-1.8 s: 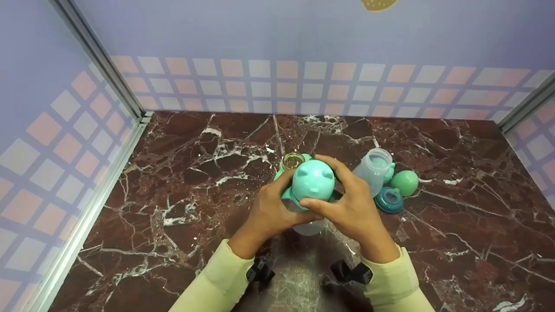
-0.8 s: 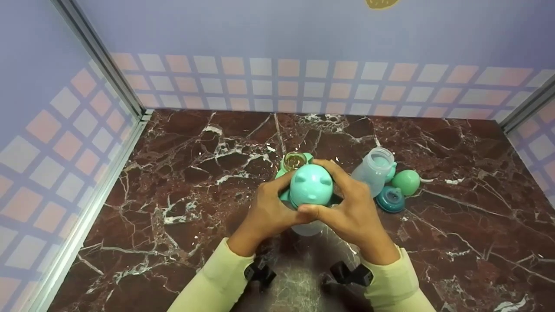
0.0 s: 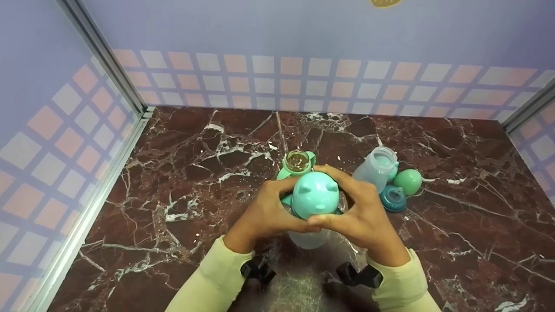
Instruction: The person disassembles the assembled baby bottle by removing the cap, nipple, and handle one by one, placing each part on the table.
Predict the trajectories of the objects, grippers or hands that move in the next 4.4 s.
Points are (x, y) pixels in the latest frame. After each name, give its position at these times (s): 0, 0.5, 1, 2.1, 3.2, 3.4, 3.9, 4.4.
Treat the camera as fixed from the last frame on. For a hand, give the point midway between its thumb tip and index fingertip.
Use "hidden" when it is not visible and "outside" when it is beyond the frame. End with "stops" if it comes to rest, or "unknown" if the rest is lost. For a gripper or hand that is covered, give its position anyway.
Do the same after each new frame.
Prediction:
mint animal-shaped bottle cap: (315, 194) (320, 197) (338, 182) (396, 161) (438, 156) (438, 159) (441, 167) (435, 180)
teal screw ring with clear nipple: hidden (318, 224) (311, 206) (310, 199) (316, 207) stops
clear baby bottle with mint handles: (310, 232) (315, 243) (305, 229) (301, 225) (305, 231) stops
left hand: (318, 202) (325, 217) (317, 205) (313, 202) (319, 207) stops
right hand: (309, 193) (316, 193) (331, 180) (390, 154) (433, 150) (434, 152) (438, 159) (428, 170)

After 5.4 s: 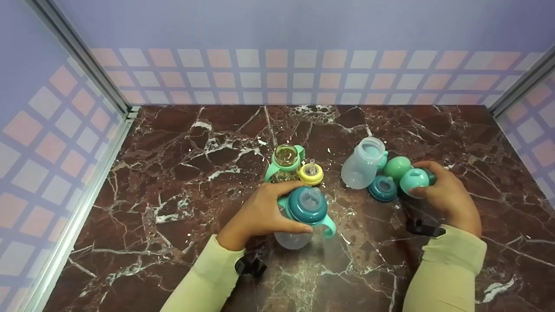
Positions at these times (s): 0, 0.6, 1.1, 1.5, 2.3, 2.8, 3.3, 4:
right hand: (407, 175) (403, 180) (403, 181) (403, 181) (404, 170) (407, 159) (403, 158) (392, 161)

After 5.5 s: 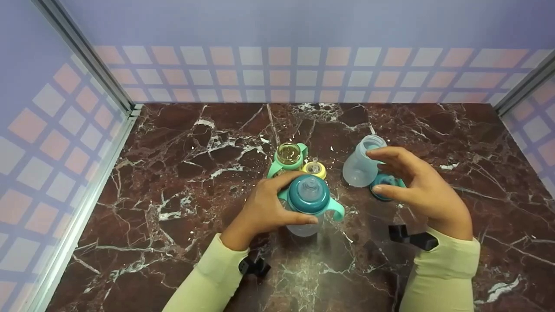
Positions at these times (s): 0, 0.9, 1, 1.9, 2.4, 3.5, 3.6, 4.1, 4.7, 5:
teal screw ring with clear nipple: (309, 193) (310, 194) (310, 194) (310, 194) (312, 195) (312, 194) (312, 194) (314, 195) (320, 195) (320, 196)
clear baby bottle with mint handles: (304, 219) (305, 220) (305, 220) (305, 220) (307, 221) (308, 221) (308, 221) (310, 223) stops
right hand: (369, 169) (357, 174) (354, 174) (335, 182) (325, 188) (314, 190) (313, 190) (309, 192) (315, 194) (316, 194)

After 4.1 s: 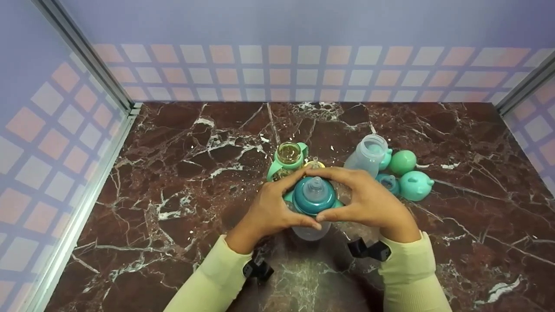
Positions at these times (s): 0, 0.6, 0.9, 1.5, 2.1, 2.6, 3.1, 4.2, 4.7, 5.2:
teal screw ring with clear nipple: (314, 195) (320, 195) (321, 196) (317, 185) (316, 183) (316, 184) (316, 185) (320, 202) (320, 201) (312, 180)
clear baby bottle with mint handles: (310, 223) (315, 226) (314, 225) (310, 216) (309, 214) (309, 214) (309, 215) (314, 232) (314, 231) (308, 210)
left hand: (312, 193) (316, 200) (317, 202) (315, 191) (314, 187) (314, 189) (314, 191) (316, 210) (317, 209) (311, 187)
right hand: (309, 192) (316, 194) (316, 194) (311, 184) (306, 181) (306, 183) (306, 185) (312, 203) (313, 200) (318, 177)

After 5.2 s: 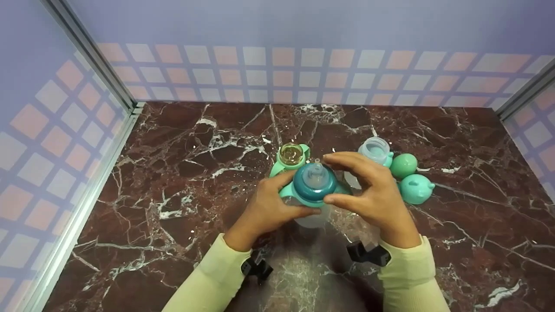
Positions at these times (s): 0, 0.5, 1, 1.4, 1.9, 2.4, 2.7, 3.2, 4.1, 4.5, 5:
teal screw ring with clear nipple: (315, 181) (315, 179) (316, 183) (321, 193) (322, 197) (317, 185) (319, 184) (321, 188) (325, 201) (321, 190) (316, 176)
clear baby bottle with mint handles: (310, 211) (309, 209) (311, 212) (315, 224) (316, 229) (314, 216) (313, 215) (314, 219) (318, 232) (315, 222) (309, 208)
left hand: (314, 188) (312, 184) (316, 188) (317, 201) (318, 207) (316, 192) (316, 189) (318, 195) (319, 212) (317, 200) (313, 184)
right hand: (321, 178) (309, 176) (309, 180) (313, 189) (315, 193) (318, 182) (312, 183) (312, 184) (317, 197) (319, 184) (313, 175)

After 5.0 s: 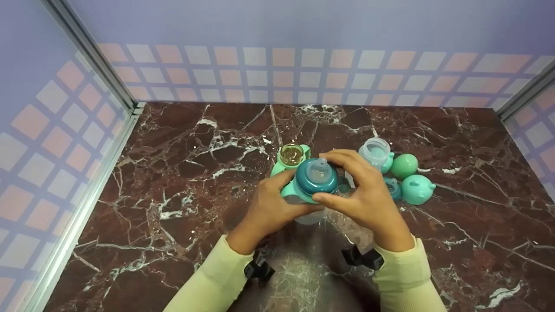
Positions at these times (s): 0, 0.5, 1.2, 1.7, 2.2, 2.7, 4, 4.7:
teal screw ring with clear nipple: (317, 177) (318, 179) (323, 196) (323, 190) (320, 183) (321, 183) (325, 199) (339, 173)
clear baby bottle with mint handles: (310, 208) (310, 210) (315, 229) (314, 221) (311, 213) (310, 213) (312, 235) (299, 215)
left hand: (313, 185) (315, 186) (318, 207) (317, 199) (315, 189) (316, 188) (316, 214) (303, 197)
right hand: (313, 175) (313, 177) (319, 192) (317, 186) (316, 182) (314, 182) (322, 197) (337, 172)

